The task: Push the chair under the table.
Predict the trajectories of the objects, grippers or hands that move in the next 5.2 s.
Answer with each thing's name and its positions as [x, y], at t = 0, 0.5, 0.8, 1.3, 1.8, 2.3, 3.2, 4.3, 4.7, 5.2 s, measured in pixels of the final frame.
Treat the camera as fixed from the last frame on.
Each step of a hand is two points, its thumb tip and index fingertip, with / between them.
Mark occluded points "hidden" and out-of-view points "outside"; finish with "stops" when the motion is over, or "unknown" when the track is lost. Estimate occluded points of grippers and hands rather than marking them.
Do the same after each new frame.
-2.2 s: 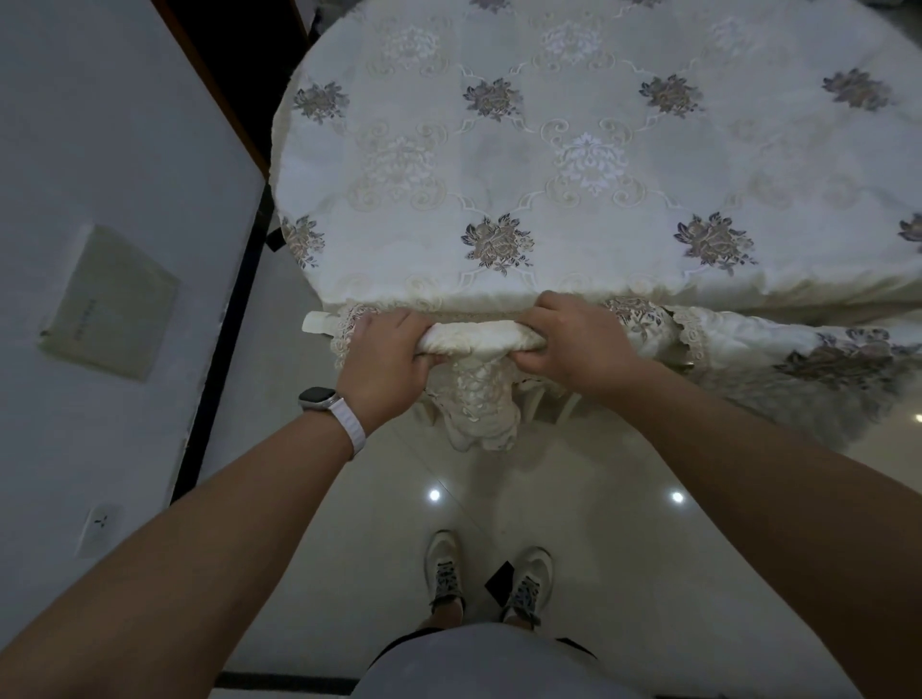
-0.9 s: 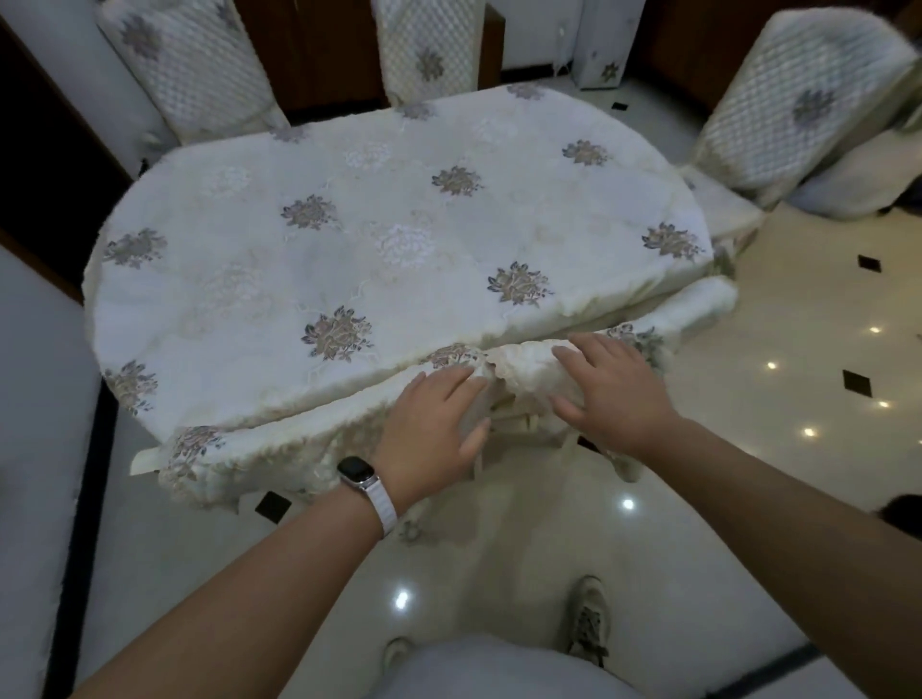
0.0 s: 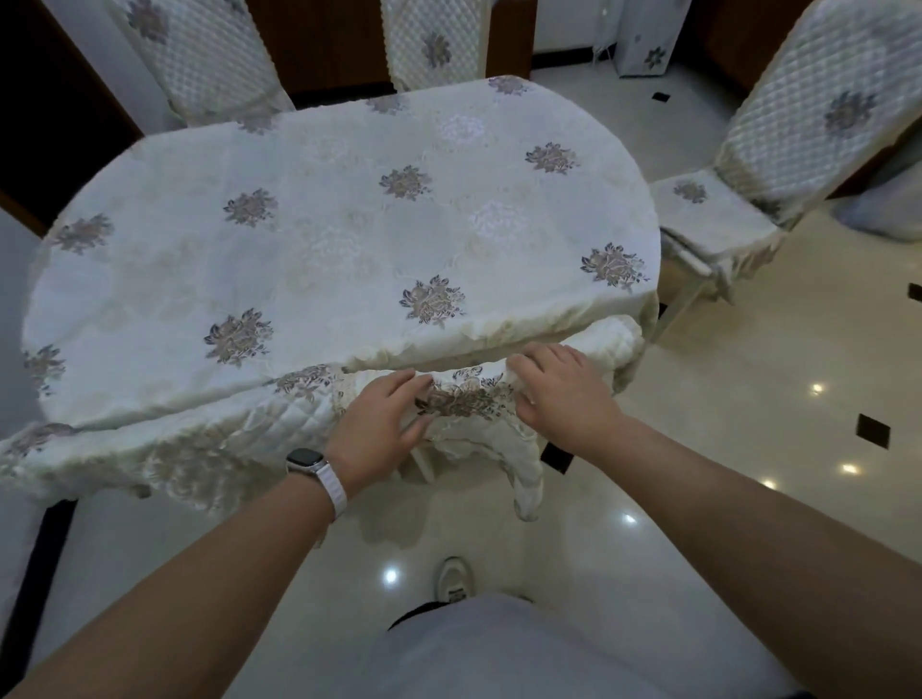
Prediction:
dining chair with white quilted cover: [483, 404] [485, 402] [482, 401] [466, 390] [462, 385] [499, 353] [499, 353] hidden hidden hidden
left hand: [427, 418]/[426, 379] [426, 406]/[427, 379] [423, 393]/[424, 373] [409, 373]/[412, 354] [412, 379]/[406, 356] [325, 481]/[309, 443] outside outside outside outside
right hand: [528, 399]/[522, 369] [518, 382]/[524, 361] [517, 376]/[519, 352] [504, 361]/[505, 339] [502, 366]/[500, 341] [412, 416]/[399, 394] outside outside outside outside

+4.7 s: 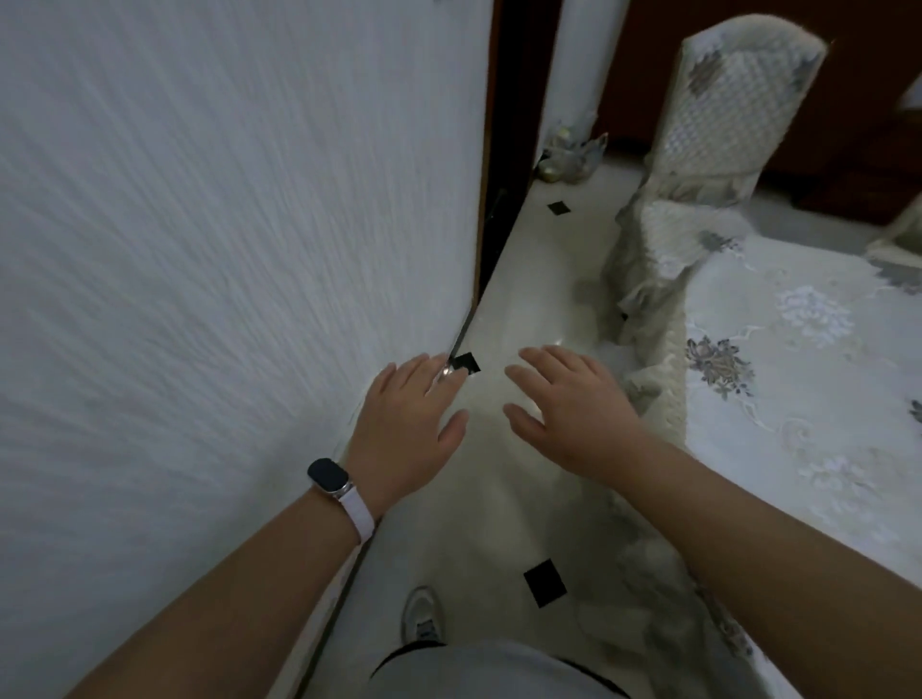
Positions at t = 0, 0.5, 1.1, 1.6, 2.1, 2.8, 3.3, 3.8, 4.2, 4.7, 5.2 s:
left hand: [458, 409]/[453, 371] [489, 267]/[490, 245] [569, 126]/[569, 113] [628, 76]/[633, 73] [661, 47]/[668, 42] outside outside outside outside [794, 9]/[806, 15] [776, 7]/[783, 14]
right hand: [511, 407]/[514, 371] [544, 274]/[553, 256] [620, 127]/[625, 123] [661, 74]/[671, 76] [685, 49]/[695, 52] outside/[703, 4] outside outside/[756, 3] [788, 1]/[798, 14] [789, 9]/[794, 24] outside/[744, 13]

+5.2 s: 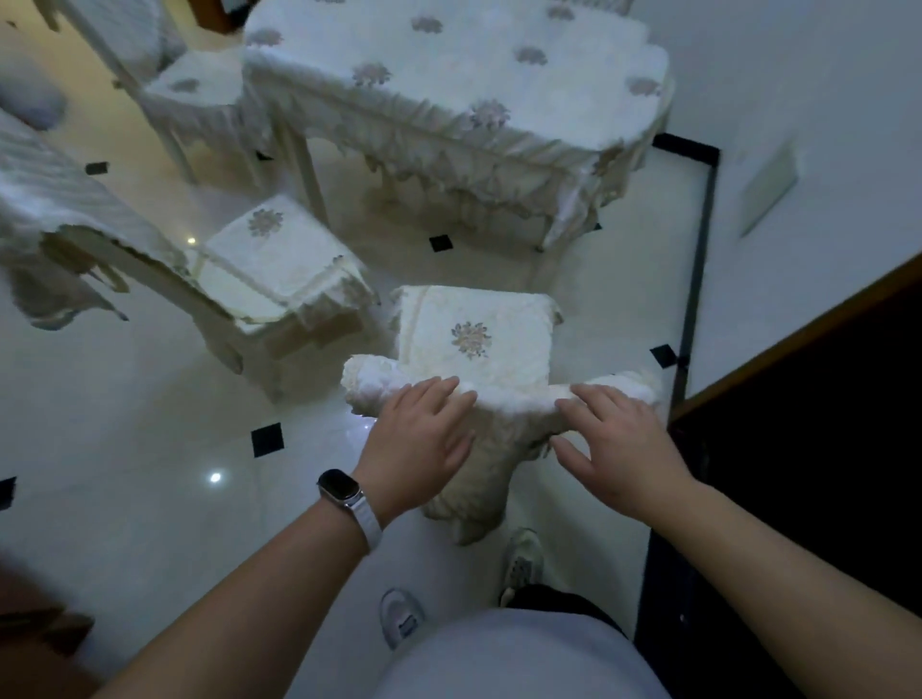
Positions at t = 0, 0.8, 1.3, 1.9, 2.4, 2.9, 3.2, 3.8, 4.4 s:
dining chair with white quilted cover: [483, 404] [477, 408] [473, 403] [480, 366] [469, 336] [470, 319] [471, 296] [466, 268] [466, 238]
left hand: [466, 433]/[464, 398] [486, 427]/[471, 389] [468, 407]/[461, 385] [465, 325]/[453, 306] [439, 264]/[430, 253] [447, 235]/[439, 227] [451, 187]/[446, 179] [451, 144]/[450, 132] [428, 92]/[430, 88]
right hand: [558, 437]/[562, 410] [578, 438]/[574, 403] [579, 417]/[578, 400] [566, 341]/[566, 327] [529, 285]/[534, 279] [529, 254]/[533, 244] [529, 208]/[533, 200] [524, 162]/[528, 155] [486, 113]/[496, 115]

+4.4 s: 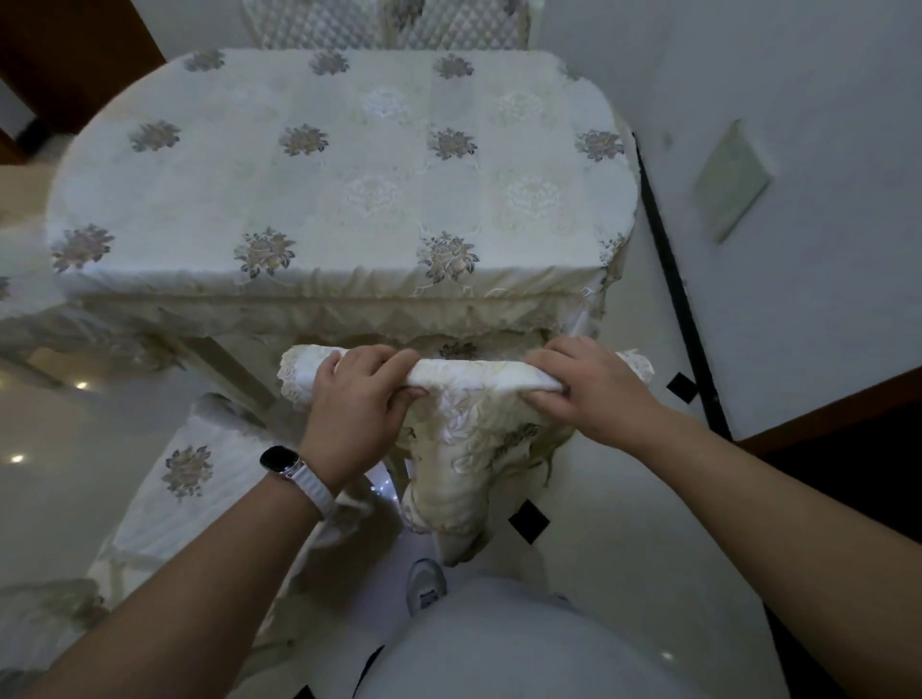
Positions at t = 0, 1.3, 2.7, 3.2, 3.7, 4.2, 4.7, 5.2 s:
dining chair with white quilted cover: [464, 406] [478, 348] [483, 342] stops
left hand: [417, 385]/[409, 362] [450, 314]/[447, 291] [353, 398]/[333, 370] outside outside outside outside outside
right hand: [527, 393]/[527, 366] [543, 310]/[542, 287] [417, 367]/[399, 338] outside outside outside outside outside

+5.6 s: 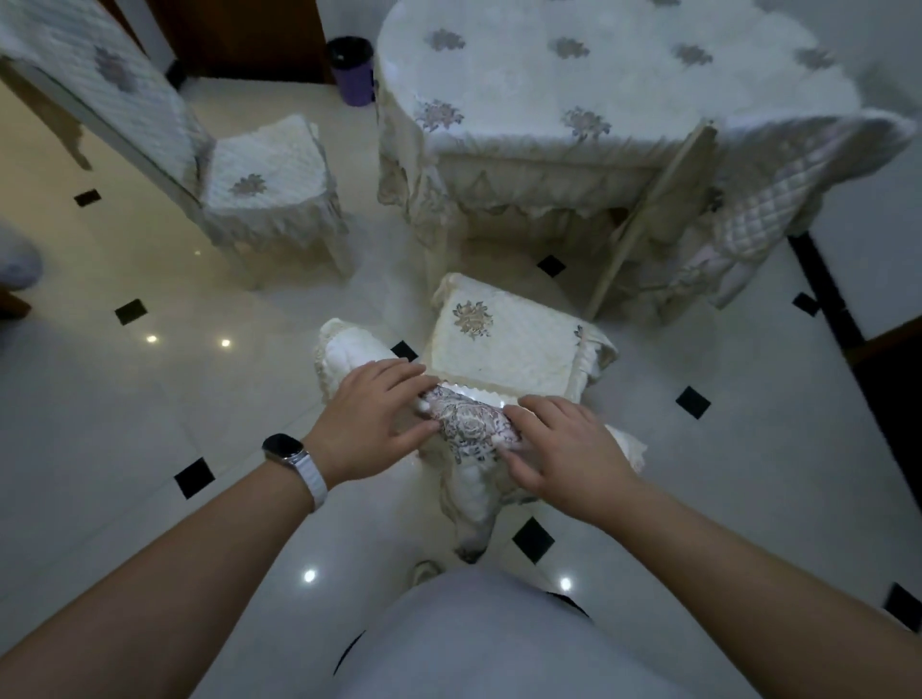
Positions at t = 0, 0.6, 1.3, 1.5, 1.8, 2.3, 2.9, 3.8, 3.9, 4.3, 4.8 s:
dining chair with white quilted cover: [483, 404] [472, 410] [503, 377] [506, 366] [510, 350] [540, 318] [552, 301] [564, 252] [562, 249] [550, 241] [543, 230]
left hand: [437, 421]/[434, 382] [438, 420]/[425, 376] [456, 345]/[446, 317] [448, 319]/[445, 291] [461, 289]/[459, 270] [551, 256]/[539, 241] [581, 226]/[564, 216] [577, 146]/[565, 146] [578, 140]/[564, 140] [570, 142]/[565, 127] [567, 127]/[564, 113]
right hand: [511, 451]/[514, 416] [515, 451]/[519, 424] [538, 382]/[546, 355] [540, 354]/[552, 339] [563, 322]/[574, 310] [653, 273]/[652, 257] [666, 245]/[670, 222] [651, 165]/[652, 149] [650, 160]/[651, 143] [644, 147]/[644, 134] [640, 132]/[640, 117]

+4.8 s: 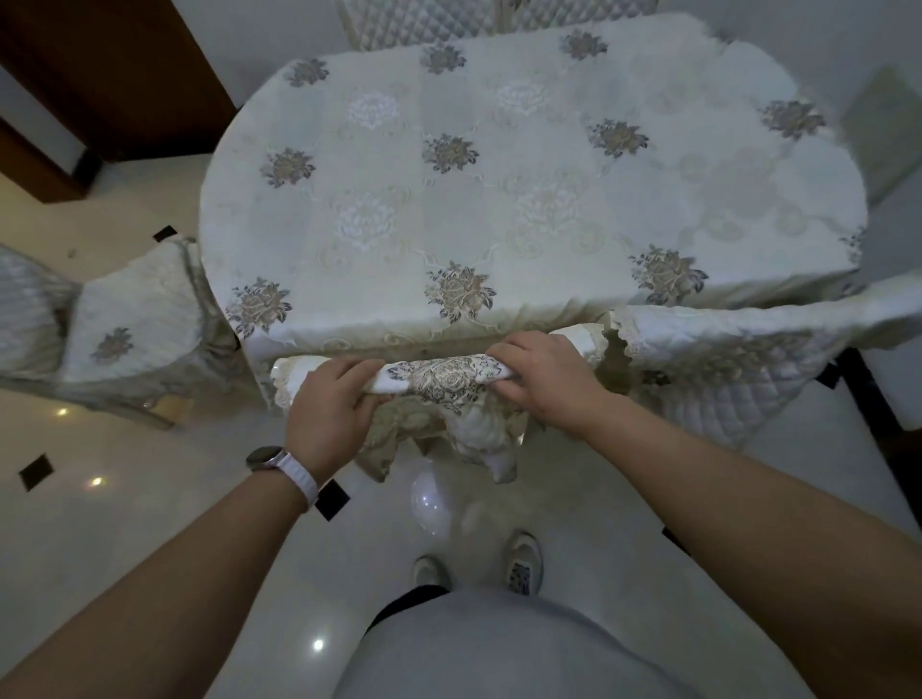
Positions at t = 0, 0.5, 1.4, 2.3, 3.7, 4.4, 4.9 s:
dining chair with white quilted cover: [447, 396] [444, 373] [451, 385] [451, 385] hidden hidden hidden
left hand: [377, 396]/[375, 369] [384, 372]/[380, 350] [329, 396]/[322, 363] outside outside outside outside
right hand: [493, 389]/[493, 358] [494, 367]/[493, 337] [401, 363]/[403, 331] outside outside outside outside

